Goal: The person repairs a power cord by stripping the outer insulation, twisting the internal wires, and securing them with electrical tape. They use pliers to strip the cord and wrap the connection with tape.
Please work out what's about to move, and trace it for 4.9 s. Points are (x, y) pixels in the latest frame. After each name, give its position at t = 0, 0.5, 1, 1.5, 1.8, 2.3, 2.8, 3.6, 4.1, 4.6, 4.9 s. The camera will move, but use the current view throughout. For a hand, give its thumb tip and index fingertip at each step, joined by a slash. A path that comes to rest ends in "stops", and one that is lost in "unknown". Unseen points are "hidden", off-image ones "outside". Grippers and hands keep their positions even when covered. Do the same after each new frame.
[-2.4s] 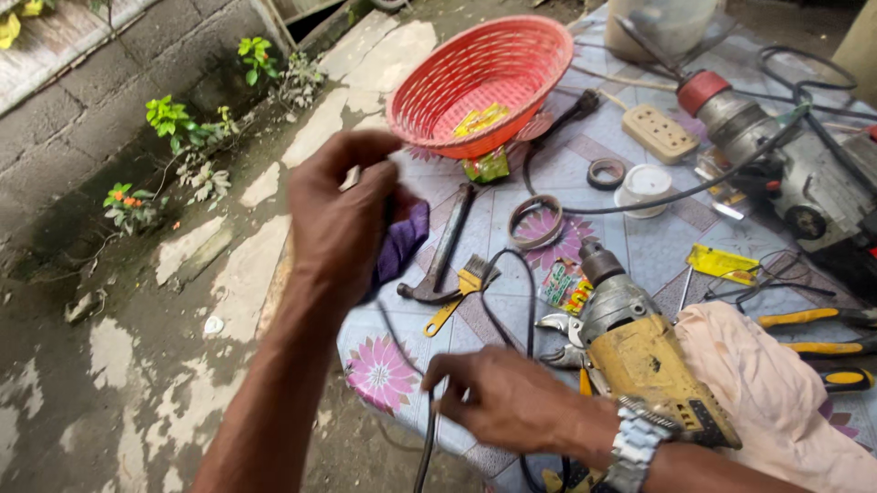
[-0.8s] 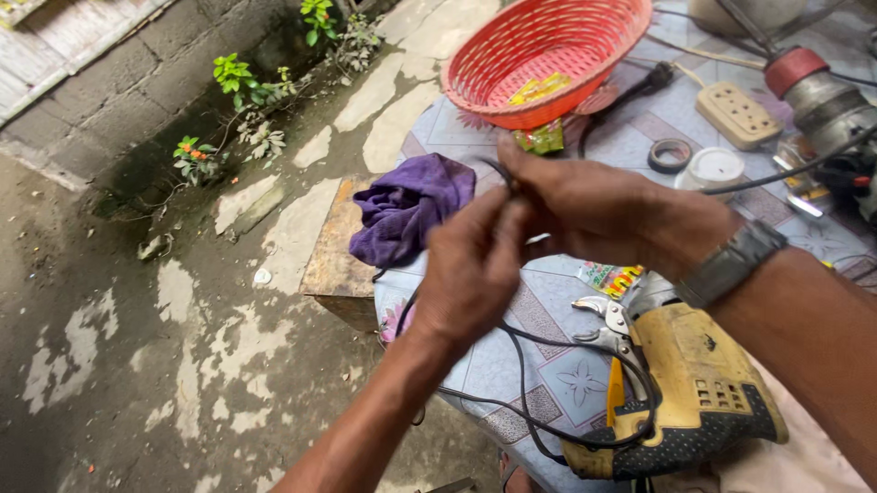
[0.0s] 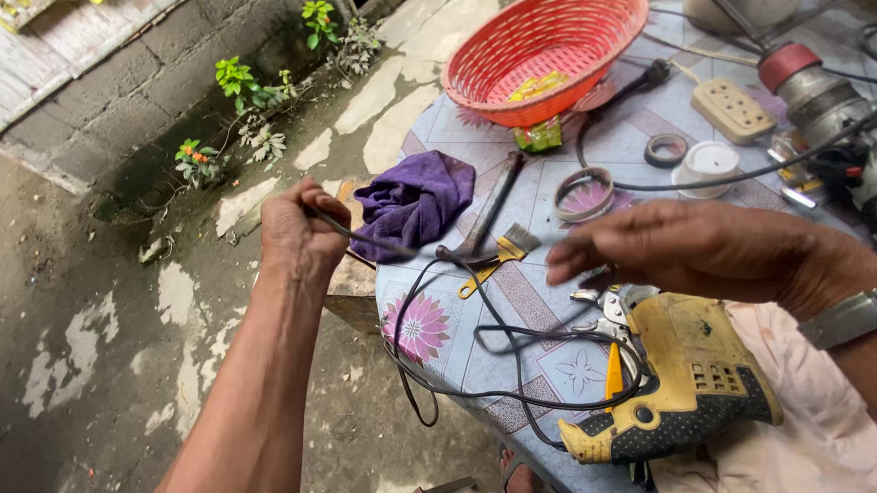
black power cord with white plug: (445, 260) (560, 213) (526, 203) (536, 162) (526, 211) (542, 251) (589, 201) (611, 196) (645, 185) (673, 206) (678, 227)
yellow electric drill: (689, 356) (689, 356) (689, 356) (689, 356) (689, 356) (689, 356) (689, 356) (730, 326) (764, 321) (763, 332) (775, 327)
left hand: (309, 177)/(308, 175) (562, 294)/(568, 282) (330, 202)/(347, 191) (531, 182)/(554, 175) (486, 242)/(492, 241) (537, 267)/(535, 250) (605, 205)/(597, 205) (618, 199)/(613, 205) (645, 192)/(636, 190) (655, 228)/(651, 211) (646, 234)/(666, 216)
right hand: (599, 236)/(561, 262) (486, 127)/(473, 172) (639, 192)/(598, 215) (583, 81)/(534, 144) (609, 141)/(587, 137) (557, 257)/(556, 260) (656, 249)/(682, 236) (675, 242)/(636, 253) (683, 244)/(657, 244) (684, 251)/(670, 245) (691, 253)/(668, 239)

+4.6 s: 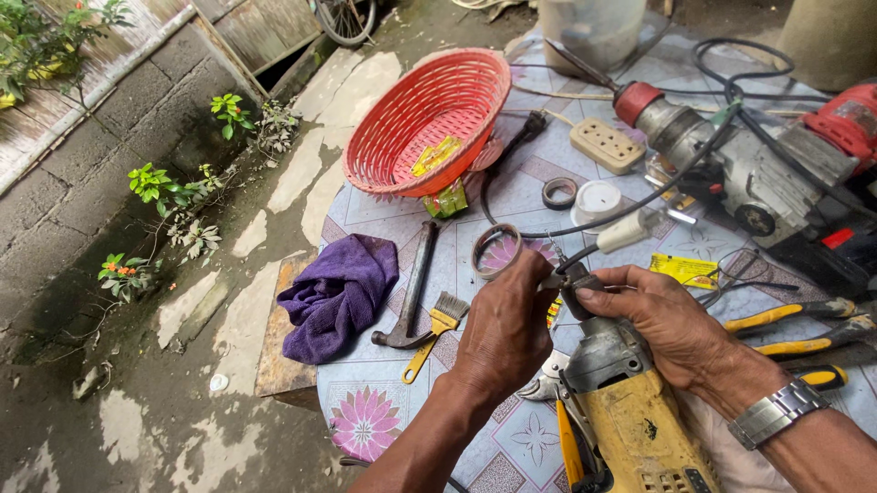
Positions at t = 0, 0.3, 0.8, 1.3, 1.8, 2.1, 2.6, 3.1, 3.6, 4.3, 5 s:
black power cord with white plug: (559, 270) (566, 289) (575, 282) (555, 247) (591, 306) (583, 298) (539, 304) (500, 278) (489, 253) (500, 286) (490, 265)
yellow electric drill: (629, 411) (630, 413) (635, 413) (638, 410) (638, 412) (633, 410) (631, 406) (621, 403) (620, 399) stops
left hand: (550, 291)/(540, 279) (542, 300)/(553, 283) (572, 292)/(569, 277) (556, 252)/(571, 276) (549, 287)/(582, 277) (537, 289)/(569, 279) (522, 257)/(545, 265) (519, 264)/(513, 256) (509, 206)/(513, 203) (510, 230)/(528, 238) (491, 261)/(503, 268)
right hand: (589, 296)/(581, 286) (593, 299)/(576, 283) (601, 299)/(579, 283) (608, 278)/(576, 285) (610, 285)/(588, 281) (600, 284)/(584, 281) (572, 304)/(590, 289) (577, 269)/(564, 280) (562, 278)/(551, 278) (537, 225)/(531, 231) (552, 149)/(550, 162)

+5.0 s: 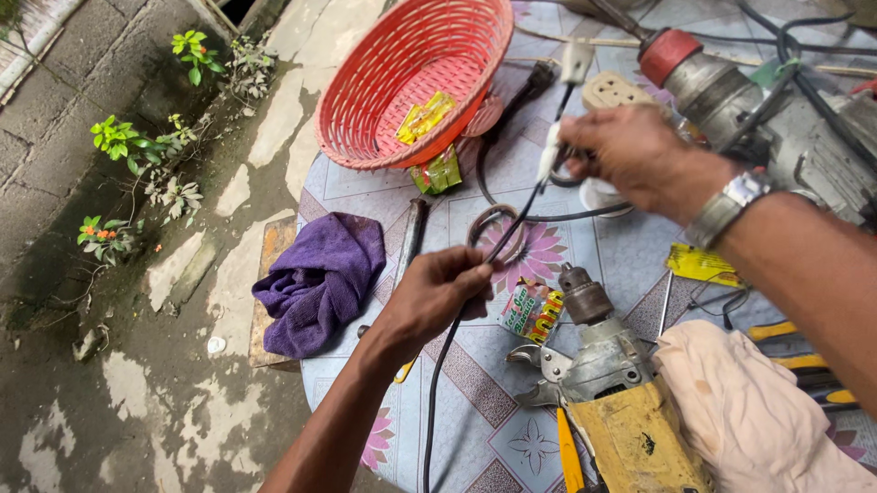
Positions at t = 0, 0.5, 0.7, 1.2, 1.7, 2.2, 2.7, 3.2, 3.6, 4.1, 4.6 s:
black power cord with white plug: (486, 264) (457, 227) (461, 242) (445, 268) (435, 278) stops
thin metal drill bit: hidden hidden hidden (638, 225) (644, 257) (636, 273) (669, 293) (672, 304) (681, 303) (679, 315) hidden
yellow-handled paintbrush: (406, 370) (406, 370) (406, 370) (406, 370) (406, 370) (406, 370) (406, 370) (443, 362) (467, 342) (529, 415) hidden
yellow and black pliers: (787, 344) (787, 344) (787, 344) (787, 344) (787, 344) (787, 344) (787, 344) (787, 344) (787, 344) (787, 344) (816, 348)
left hand: (487, 267)/(501, 270) (457, 230)/(456, 224) (459, 248)/(451, 240) (427, 271)/(434, 271) (432, 329)/(428, 319) (435, 327)/(428, 321) (431, 335)/(418, 336) (444, 335)/(439, 330) (475, 309)/(472, 308) (502, 320)/(508, 318) (608, 339)/(616, 335)
right hand: (568, 122)/(564, 136) (574, 132)/(573, 146) (596, 152)/(584, 169) (639, 233)/(627, 233) (647, 252)/(627, 238) (636, 267)/(621, 261) (668, 288)/(653, 280) (669, 313)/(652, 307) (685, 321)/(664, 315) (693, 328)/(668, 323) (774, 344)/(785, 330)

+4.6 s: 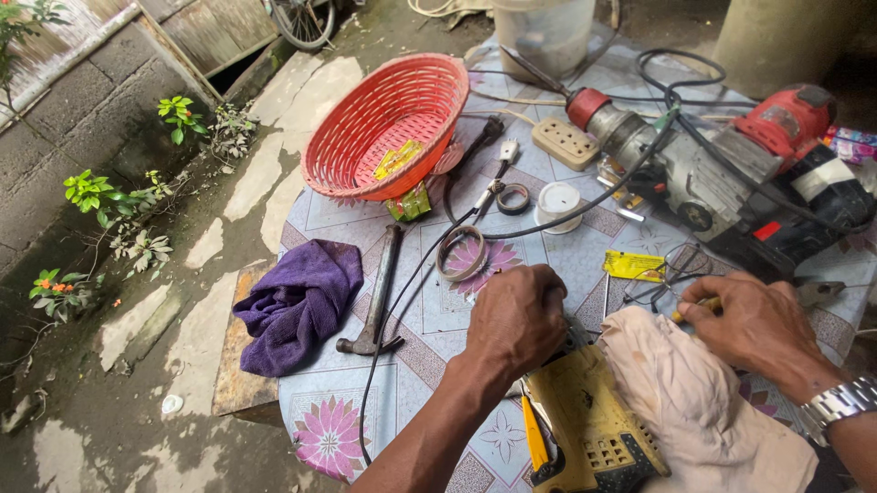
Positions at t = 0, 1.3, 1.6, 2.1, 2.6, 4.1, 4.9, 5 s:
thin metal drill bit: hidden hidden hidden (612, 193) (572, 183) (547, 192) (556, 211) (555, 205)
yellow and black pliers: (713, 307) (581, 273) (522, 251) (515, 274) (515, 261) (504, 259) stops
left hand: (551, 294)/(558, 294) (559, 235)/(587, 245) (527, 233)/(546, 229) (543, 280)/(540, 289) (543, 297)/(530, 300) (509, 295)/(491, 293) (509, 297)/(502, 290) (509, 296)/(501, 289)
right hand: (685, 310)/(692, 301) (605, 220)/(585, 232) (632, 230)/(616, 240) (626, 212)/(611, 223) (594, 206)/(584, 220) (573, 198)/(558, 230) (567, 220)/(569, 231) (568, 215)/(569, 220)

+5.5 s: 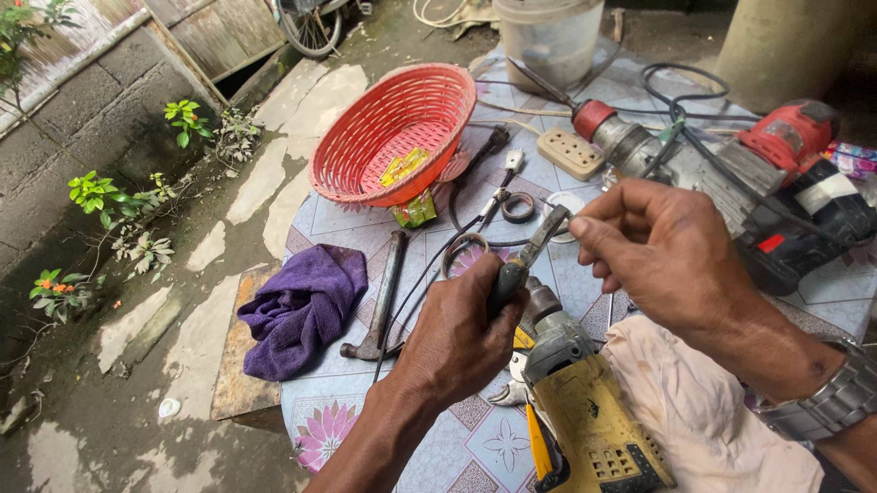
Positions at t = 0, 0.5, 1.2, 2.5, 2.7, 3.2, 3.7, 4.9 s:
thin metal drill bit: (565, 215) (567, 215) (569, 201) (607, 203) (608, 205) (593, 203) (591, 212) (594, 218)
yellow and black pliers: (517, 268) (518, 267) (524, 256) (536, 248) (537, 254) (543, 251) (552, 244) (559, 246)
left hand: (515, 302)/(510, 293) (518, 301)/(512, 292) (530, 285)/(520, 283) (544, 278)/(539, 280) (552, 276)/(545, 285) (562, 282)/(546, 297) (560, 275)/(543, 282) (562, 281)/(552, 284)
right hand: (581, 230)/(582, 238) (579, 225)/(577, 242) (588, 221)/(592, 228) (627, 212)/(633, 211) (627, 217)/(633, 216) (615, 212)/(618, 222) (604, 214)/(606, 237) (607, 218)/(608, 241)

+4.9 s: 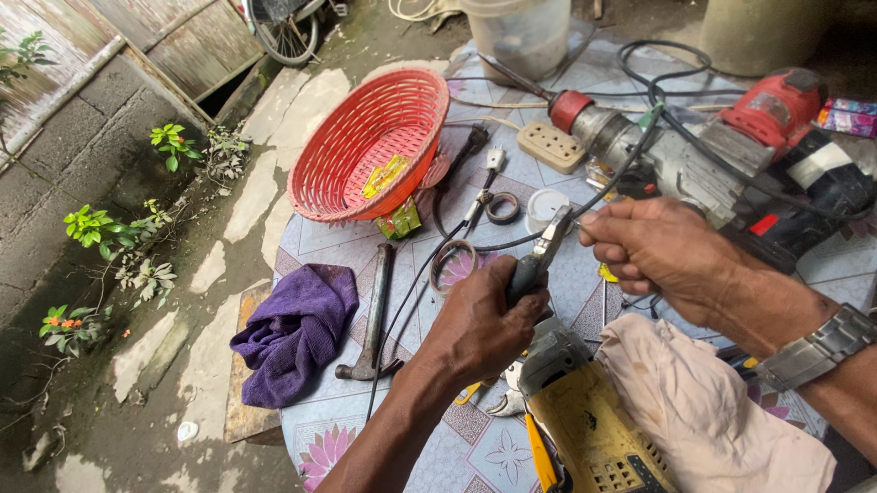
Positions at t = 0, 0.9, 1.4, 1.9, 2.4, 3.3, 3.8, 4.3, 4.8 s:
thin metal drill bit: (574, 223) (584, 233) (580, 240) (589, 269) (698, 251) hidden hidden hidden hidden
yellow and black pliers: (532, 267) (536, 276) (536, 283) (537, 311) (475, 287) (494, 310) (489, 320) stops
orange-yellow utility knife: (541, 453) (541, 453) (541, 453) (541, 453) (541, 453) (541, 453) (541, 453) (546, 480) (444, 374)
left hand: (544, 296)/(534, 298) (548, 306)/(545, 305) (549, 310)/(544, 313) (547, 337)/(547, 327) (496, 297)/(492, 299) (497, 339)/(479, 326) (502, 390)/(489, 397) (543, 435)/(529, 447) (440, 391)/(441, 381)
right hand: (588, 223)/(592, 246) (599, 233)/(600, 258) (585, 246)/(609, 268) (605, 275)/(610, 301) (706, 265)/(699, 282) (538, 315)/(532, 332) (547, 324)/(540, 347) (540, 323)/(537, 345) (532, 331)/(540, 351)

